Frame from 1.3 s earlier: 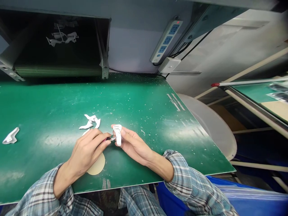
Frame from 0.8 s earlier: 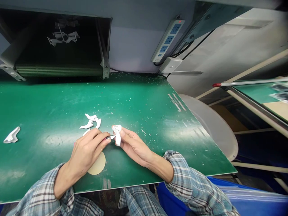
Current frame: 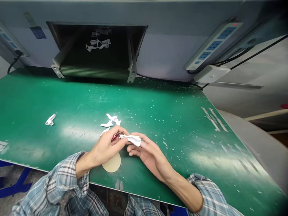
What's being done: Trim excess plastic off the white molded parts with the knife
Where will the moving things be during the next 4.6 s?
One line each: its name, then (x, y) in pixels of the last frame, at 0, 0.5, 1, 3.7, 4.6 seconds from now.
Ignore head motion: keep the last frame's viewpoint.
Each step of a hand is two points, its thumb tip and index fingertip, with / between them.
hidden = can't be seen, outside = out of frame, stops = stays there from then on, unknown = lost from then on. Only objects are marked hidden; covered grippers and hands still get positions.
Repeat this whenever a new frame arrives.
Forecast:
pink-handled craft knife: (115, 137) (121, 138) (123, 139) hidden (128, 148)
white molded plastic part: (133, 140) (134, 141) (134, 142) (160, 145) (157, 152)
white molded plastic part: (108, 124) (108, 124) (108, 124) (136, 136) (137, 148)
left hand: (128, 139)/(129, 138) (126, 141)/(122, 140) (135, 152)/(123, 142) unknown
right hand: (139, 142)/(132, 136) (138, 142)/(129, 137) (138, 143)/(129, 138) (140, 141)/(139, 134) (142, 145)/(139, 142)

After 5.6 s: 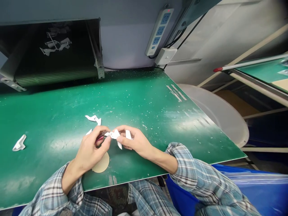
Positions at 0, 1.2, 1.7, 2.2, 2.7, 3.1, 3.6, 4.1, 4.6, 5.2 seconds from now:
pink-handled craft knife: (100, 139) (105, 140) (109, 137) (107, 135) (96, 141) (96, 136) (105, 137) (105, 142) (96, 146) (81, 137)
white molded plastic part: (128, 135) (126, 133) (127, 140) (126, 140) (124, 140) (123, 140) (123, 139) (124, 139) (124, 138) (131, 141)
white molded plastic part: (116, 136) (116, 135) (119, 132) (118, 132) (115, 132) (113, 136) (113, 136) (113, 137) (114, 136) (127, 136)
left hand: (109, 136)/(109, 135) (110, 139)/(105, 141) (109, 140)/(115, 135) (108, 137)/(110, 131) (107, 135)/(107, 132) (101, 133)/(101, 131) (116, 147)/(108, 138) (117, 146)/(107, 144) (107, 144)/(96, 152) (87, 134)/(85, 134)
right hand: (115, 138)/(111, 133) (115, 134)/(112, 133) (121, 127)/(111, 128) (120, 128)/(113, 132) (118, 134)/(110, 128) (117, 137)/(110, 136) (117, 136)/(110, 134) (117, 138)/(111, 136) (117, 137)/(111, 134) (118, 130)/(114, 129)

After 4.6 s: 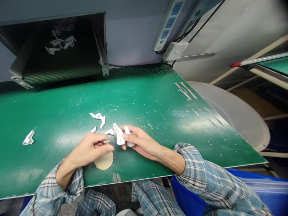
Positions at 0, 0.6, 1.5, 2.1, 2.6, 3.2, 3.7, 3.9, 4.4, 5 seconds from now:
pink-handled craft knife: (101, 143) (85, 135) (108, 142) (109, 150) (110, 149) (103, 141) (106, 140) (107, 138) (107, 139) (112, 135)
white molded plastic part: (129, 137) (136, 140) (129, 149) hidden hidden (130, 150) hidden hidden hidden (133, 144)
white molded plastic part: (119, 134) (132, 135) (127, 137) (129, 140) (128, 141) (127, 135) (128, 134) (128, 134) (128, 135) (131, 129)
white molded plastic part: (94, 130) (93, 129) (117, 141) (118, 147) (117, 148) (117, 138) (118, 136) (118, 136) (118, 137) (121, 132)
left hand: (111, 142)/(101, 149) (92, 132)/(90, 132) (114, 145)/(110, 148) (118, 151)/(108, 157) (118, 152)/(107, 158) (113, 142)/(107, 145) (113, 140)/(103, 142) (114, 140)/(104, 143) (114, 141)/(104, 145) (111, 139)/(114, 133)
right hand: (122, 136)/(115, 132) (123, 128)/(119, 128) (121, 143)/(113, 138) (123, 150)/(116, 143) (124, 150)/(115, 144) (118, 141)/(112, 138) (117, 139)/(117, 136) (116, 139)/(117, 136) (116, 141)/(118, 137) (122, 128)/(117, 129)

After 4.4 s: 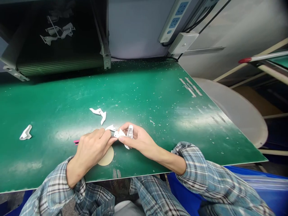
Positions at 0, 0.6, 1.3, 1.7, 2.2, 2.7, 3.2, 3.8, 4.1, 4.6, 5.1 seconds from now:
pink-handled craft knife: (108, 136) (113, 132) (110, 131) (103, 128) (98, 138) (109, 131) (109, 133) (109, 144) (104, 132) (108, 130) (101, 141)
white molded plastic part: hidden (135, 141) (133, 142) (132, 146) hidden hidden hidden hidden hidden hidden hidden
white molded plastic part: (130, 132) (134, 125) (132, 127) (130, 131) (130, 137) (132, 135) (130, 135) (132, 135) (137, 129) (138, 127) (135, 133)
white molded plastic part: (120, 134) (124, 129) (120, 130) (119, 134) (115, 139) (118, 132) (118, 133) (118, 138) (123, 126) (125, 126) (127, 130)
white molded plastic part: (111, 128) (111, 128) (111, 128) (111, 128) (111, 128) (111, 128) (111, 128) (111, 128) (111, 129) (113, 129) (118, 136)
left hand: (115, 137)/(105, 141) (113, 135)/(116, 130) (112, 135)/(112, 130) (105, 130)/(105, 127) (108, 133)/(110, 130) (107, 133)/(110, 134) (119, 143)/(110, 135) (119, 147)/(106, 150) (109, 132)/(109, 129) (110, 130)/(113, 127) (113, 135)/(112, 134)
right hand: (118, 138)/(119, 134) (125, 125)/(119, 125) (122, 126)/(118, 131) (121, 129)/(117, 136) (120, 135)/(113, 135) (122, 132)/(115, 131) (122, 133)/(115, 132) (121, 138)/(114, 136) (126, 126)/(118, 124) (128, 126)/(121, 124) (122, 136)/(119, 133)

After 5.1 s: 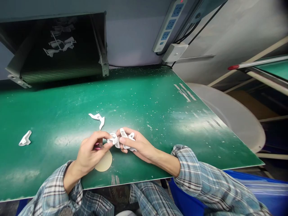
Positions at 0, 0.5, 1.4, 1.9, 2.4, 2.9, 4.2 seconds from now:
pink-handled craft knife: (99, 146) (103, 146) (108, 149) (104, 137) (105, 139) (106, 140) (109, 139)
white molded plastic part: (124, 134) (125, 141) (123, 143) (123, 135) (123, 136) (122, 136) hidden
white molded plastic part: (114, 140) (116, 147) (114, 147) (116, 136) (116, 136) (115, 137) (117, 135)
left hand: (110, 140)/(110, 138) (113, 149)/(108, 151) (114, 152)/(103, 159) (110, 140)/(102, 140) (111, 139)/(101, 143) (111, 140)/(101, 144) (110, 140)/(112, 136)
right hand: (119, 140)/(117, 138) (117, 150)/(114, 143) (116, 153)/(113, 145) (116, 142)/(112, 136) (115, 143)/(113, 137) (115, 144)/(113, 136) (119, 134)/(114, 128)

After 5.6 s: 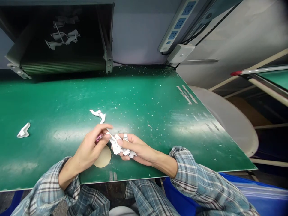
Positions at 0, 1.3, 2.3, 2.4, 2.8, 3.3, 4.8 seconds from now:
pink-handled craft knife: (99, 138) (109, 137) (72, 133) (74, 129) (100, 133) (104, 138) (102, 141)
white molded plastic part: (115, 144) (117, 138) (124, 129) (125, 131) hidden hidden hidden
white molded plastic part: (103, 118) (103, 118) (102, 119) (102, 119) (113, 134) (117, 134) (117, 138)
left hand: (107, 134)/(111, 131) (120, 149)/(107, 142) (98, 121)/(101, 114) (98, 120)/(102, 114) (110, 134)/(109, 131) (112, 137)/(106, 141) (113, 138)/(111, 141)
right hand: (117, 140)/(115, 144) (120, 137)/(115, 138) (126, 128)/(121, 125) (127, 127)/(123, 125) (120, 133)/(122, 131) (117, 141)/(116, 132) (117, 148)/(114, 133)

